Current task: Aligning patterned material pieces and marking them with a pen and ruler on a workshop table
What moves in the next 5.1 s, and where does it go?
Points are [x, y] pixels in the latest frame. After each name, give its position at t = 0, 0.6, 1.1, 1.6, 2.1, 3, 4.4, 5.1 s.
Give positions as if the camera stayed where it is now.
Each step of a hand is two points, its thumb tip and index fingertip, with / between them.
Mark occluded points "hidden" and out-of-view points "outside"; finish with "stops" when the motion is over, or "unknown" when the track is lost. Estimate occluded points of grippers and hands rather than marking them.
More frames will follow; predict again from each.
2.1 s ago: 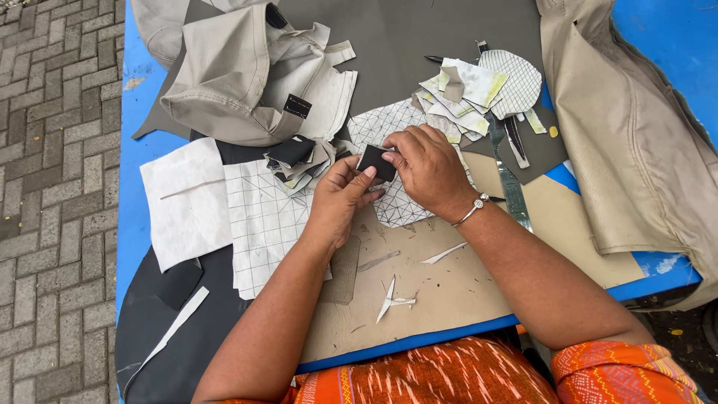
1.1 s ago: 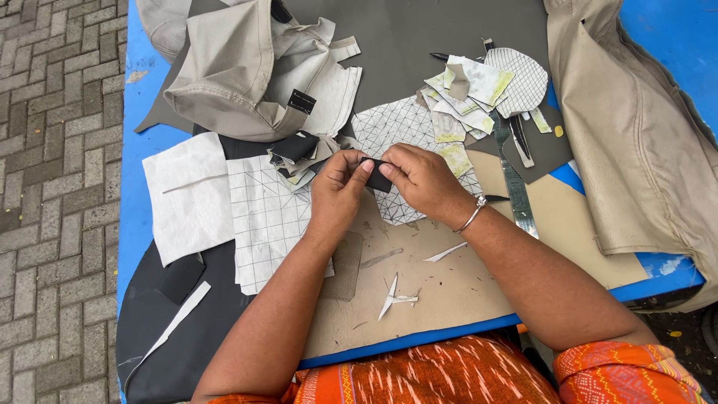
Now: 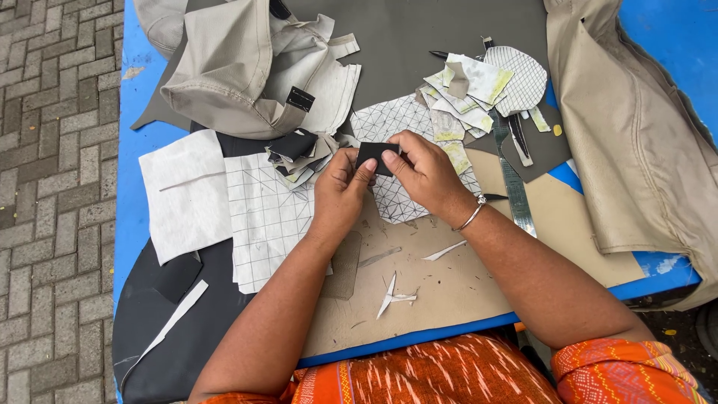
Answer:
black folded material piece: [377, 157] [286, 143] [280, 144] stops
gray folded square piece: hidden hidden hidden [446, 129] [355, 154] [376, 166] [377, 178] [377, 170]
left hand: [371, 160]/[370, 161] [291, 159]/[297, 137] [375, 178]/[384, 162] [381, 177]/[385, 164] [352, 156]/[360, 151] [357, 156]/[373, 154] [366, 158]/[366, 167] [373, 161]/[373, 173]
right hand: [390, 150]/[389, 146] [435, 147]/[439, 121] [434, 134]/[439, 121] [443, 128]/[444, 126] [367, 189]/[367, 170] [381, 161]/[379, 149] [380, 164]/[383, 174] [384, 157]/[390, 171]

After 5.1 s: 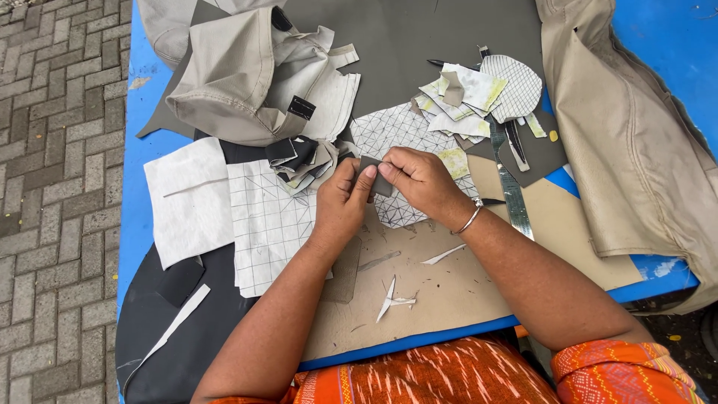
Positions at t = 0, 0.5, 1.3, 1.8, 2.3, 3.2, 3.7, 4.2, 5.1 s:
gray folded square piece: [376, 176] [325, 182] [239, 192] stops
gray piece with yellowish backing: [452, 163] [452, 163] [372, 165] [368, 163] [367, 170] [373, 171] [381, 166] [375, 171] [376, 176]
left hand: [371, 168]/[372, 179] [306, 166]/[315, 130] [362, 165]/[371, 160] [359, 163]/[365, 154] [351, 165]/[361, 156] [362, 170]/[365, 158] [379, 172]/[377, 165] [376, 171]/[374, 174] [386, 177]/[380, 178]
right hand: [382, 163]/[389, 178] [446, 175]/[446, 151] [385, 171]/[381, 166] [380, 180]/[378, 155] [383, 177]/[376, 168] [391, 183]/[375, 167] [392, 162]/[390, 161] [386, 169]/[384, 172] [392, 160]/[399, 177]

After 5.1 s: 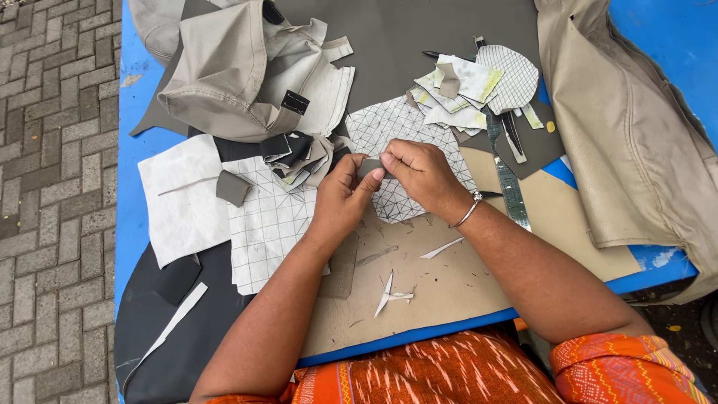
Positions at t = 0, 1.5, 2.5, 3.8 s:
gray piece with yellowish backing: [370, 169] [277, 158] stops
stack of white-backed material pieces: [450, 107] [381, 124] [367, 153] [367, 153]
light gray material piece: [447, 79] [417, 108] stops
left hand: [380, 170]/[375, 171] [380, 172]/[388, 171] [357, 159]/[370, 153] [361, 158]/[374, 171]
right hand: [386, 153]/[393, 170] [412, 137]/[403, 134] [376, 162]/[373, 136] [383, 150]/[381, 152]

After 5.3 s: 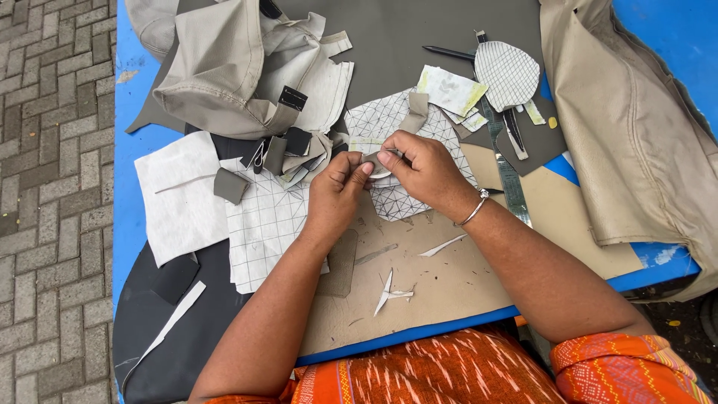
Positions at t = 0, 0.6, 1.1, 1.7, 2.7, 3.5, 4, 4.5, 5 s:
gray folded material strip: [377, 164] [335, 139] [283, 150] [283, 150] hidden hidden hidden hidden hidden
light gray material piece: [416, 110] [416, 110] [408, 118] [367, 146] [358, 159] [362, 160] [366, 161] [369, 162] [343, 145]
left hand: [367, 165]/[368, 166] [326, 144]/[327, 139] [357, 161]/[357, 140] [375, 158]/[371, 146] [352, 149]/[357, 144] [353, 153]/[361, 146] [372, 177]/[364, 143] [375, 173]/[366, 153] [332, 148]/[334, 135]
right hand: [386, 153]/[386, 159] [405, 128]/[405, 120] [414, 140]/[412, 116] [377, 154]/[365, 128] [372, 158]/[360, 143] [374, 162]/[374, 162] [376, 158]/[381, 152] [380, 154]/[382, 160] [389, 141]/[395, 148]

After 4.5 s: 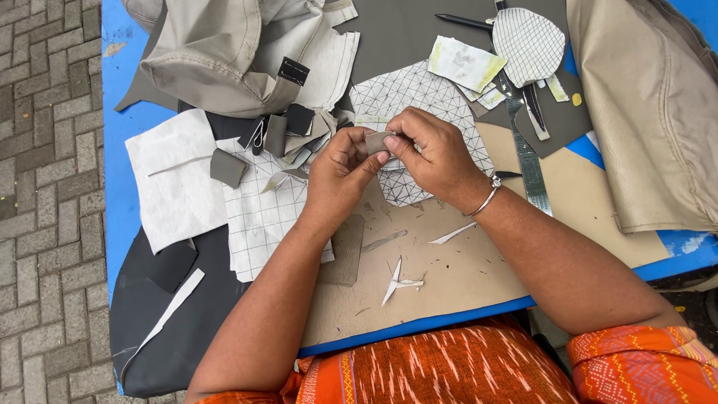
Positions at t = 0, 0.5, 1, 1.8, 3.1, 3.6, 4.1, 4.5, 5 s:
light gray material piece: [377, 144] [349, 124] [288, 189] stops
black strip with white backing: hidden hidden [386, 144] [387, 148] [358, 151] [374, 144] [381, 147] [385, 143] [387, 143]
left hand: [383, 155]/[374, 134] [338, 128]/[339, 113] [389, 161]/[395, 150] [388, 165]/[387, 155] [356, 141]/[355, 120] [353, 131]/[376, 135] [371, 149]/[379, 149] [377, 147]/[376, 144] [386, 153]/[378, 148]
right hand: [389, 134]/[391, 141] [399, 121]/[405, 128] [406, 142]/[407, 141] [400, 143]/[404, 143] [393, 158]/[363, 126] [383, 139]/[391, 138] [379, 144]/[373, 133] [387, 137]/[387, 135] [392, 132]/[389, 132]

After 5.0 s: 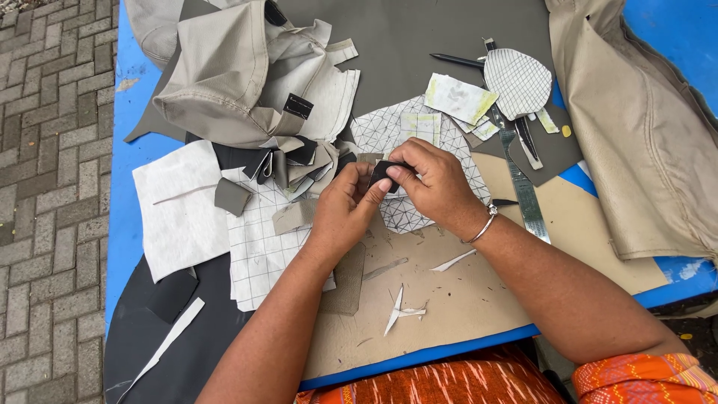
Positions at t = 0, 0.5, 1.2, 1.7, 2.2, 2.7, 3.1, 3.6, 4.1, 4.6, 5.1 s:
black strip with white backing: [387, 174] [390, 179] [386, 177] [301, 149] hidden hidden hidden hidden hidden hidden hidden
black piece with grid-marked backing: [421, 127] [421, 127] [421, 127] [414, 134] [371, 155] [380, 175] [375, 170] [371, 173] [380, 174] [371, 170] [313, 176]
left hand: [387, 183]/[378, 179] [387, 183]/[382, 181] [389, 184]/[385, 180] [323, 172]/[331, 138] [367, 168]/[353, 144] [379, 174]/[375, 167] [369, 166]/[367, 165] [365, 159]/[365, 157] [374, 168]/[376, 167] [363, 170]/[358, 162] [376, 182]/[374, 168]
right hand: [392, 163]/[389, 164] [393, 162]/[390, 166] [393, 157]/[392, 169] [416, 161]/[414, 139] [380, 172]/[378, 160] [388, 161]/[387, 154] [389, 154]/[386, 153] [382, 154]/[384, 162] [390, 164]/[390, 167] [399, 149]/[393, 163] [403, 161]/[400, 158]

